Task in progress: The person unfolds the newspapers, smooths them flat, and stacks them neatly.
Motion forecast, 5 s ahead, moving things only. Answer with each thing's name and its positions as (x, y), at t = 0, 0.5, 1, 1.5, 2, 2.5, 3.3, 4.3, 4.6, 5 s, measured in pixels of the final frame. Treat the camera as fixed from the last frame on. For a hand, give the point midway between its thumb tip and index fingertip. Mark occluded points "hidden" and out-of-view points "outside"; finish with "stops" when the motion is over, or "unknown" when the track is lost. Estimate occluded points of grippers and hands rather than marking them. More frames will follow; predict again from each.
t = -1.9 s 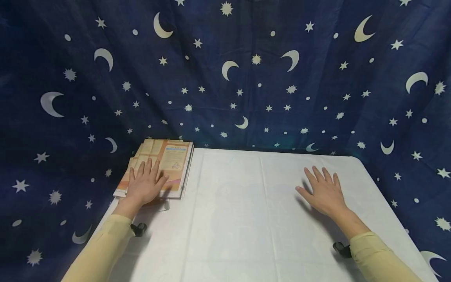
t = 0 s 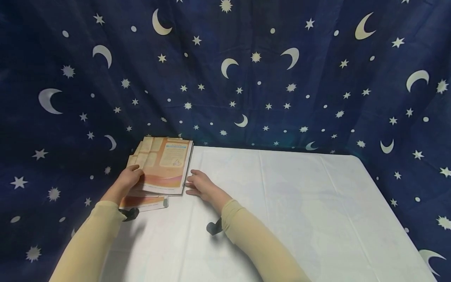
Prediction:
newspaper with orange back page: hidden (168, 166) (181, 154) (212, 159) (247, 172) (262, 178) (264, 182) stops
right hand: (189, 176) (192, 175) (204, 169) (233, 167) (269, 179) (284, 186) (287, 190) (288, 190) (288, 188) (287, 193)

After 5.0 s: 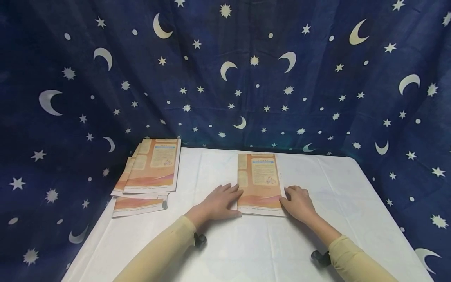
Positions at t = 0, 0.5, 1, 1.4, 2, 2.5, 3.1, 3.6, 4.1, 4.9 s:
newspaper with orange back page: (260, 183) (260, 182) (258, 179) (256, 175) (243, 177) (238, 178) (238, 180) (238, 181) (242, 180) (254, 186)
left hand: (244, 203) (244, 202) (245, 201) (239, 176) (212, 153) (201, 164) (194, 178) (195, 180) (198, 181) (209, 186)
right hand: (285, 195) (284, 189) (278, 182) (270, 170) (231, 166) (234, 173) (298, 175) (298, 179) (294, 183) (303, 189)

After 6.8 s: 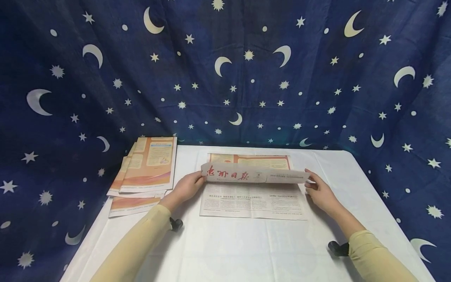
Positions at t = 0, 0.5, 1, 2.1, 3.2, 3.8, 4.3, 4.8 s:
newspaper with orange back page: (254, 184) (251, 177) (250, 176) (248, 173) (254, 199) (255, 206) stops
left hand: (208, 177) (206, 173) (204, 168) (199, 143) (211, 157) (210, 165) (213, 168) (255, 196)
right hand: (308, 178) (300, 168) (294, 167) (297, 159) (297, 169) (297, 179) stops

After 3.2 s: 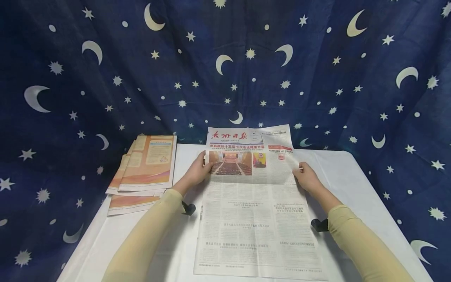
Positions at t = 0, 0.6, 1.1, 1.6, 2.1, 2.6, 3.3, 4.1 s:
newspaper with orange back page: (254, 199) (254, 206) stops
left hand: (211, 156) (210, 165) (213, 167) (255, 196) (260, 202) unknown
right hand: (297, 170) (298, 179) (298, 183) (299, 181) (302, 183) (300, 183) (298, 182) (292, 179)

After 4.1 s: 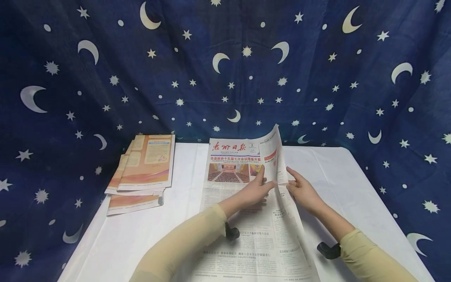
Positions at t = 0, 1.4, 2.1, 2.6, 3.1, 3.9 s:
newspaper with orange back page: (252, 206) (255, 207) (262, 206) (269, 204) (271, 202) (269, 205)
left hand: (271, 174) (268, 174) (257, 166) (234, 154) (207, 153) (177, 169)
right hand: (290, 176) (292, 176) (300, 181) (320, 179) (352, 179) (373, 185)

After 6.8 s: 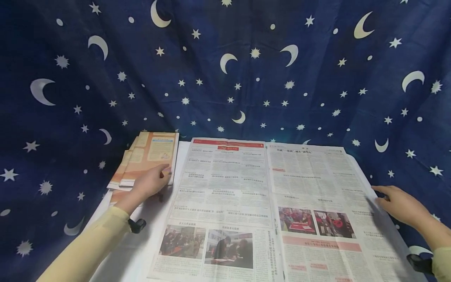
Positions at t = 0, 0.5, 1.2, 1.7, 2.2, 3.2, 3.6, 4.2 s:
newspaper with orange back page: (151, 158) (151, 158) (152, 160) (152, 159) (151, 159) (159, 150) (182, 150) (210, 154)
left hand: (169, 170) (142, 162) (129, 167) (127, 168) (124, 168) (134, 156) (156, 155) (187, 165)
right hand: (378, 196) (299, 175) (205, 182) (185, 177) (181, 181) (190, 172) (205, 162) (235, 162)

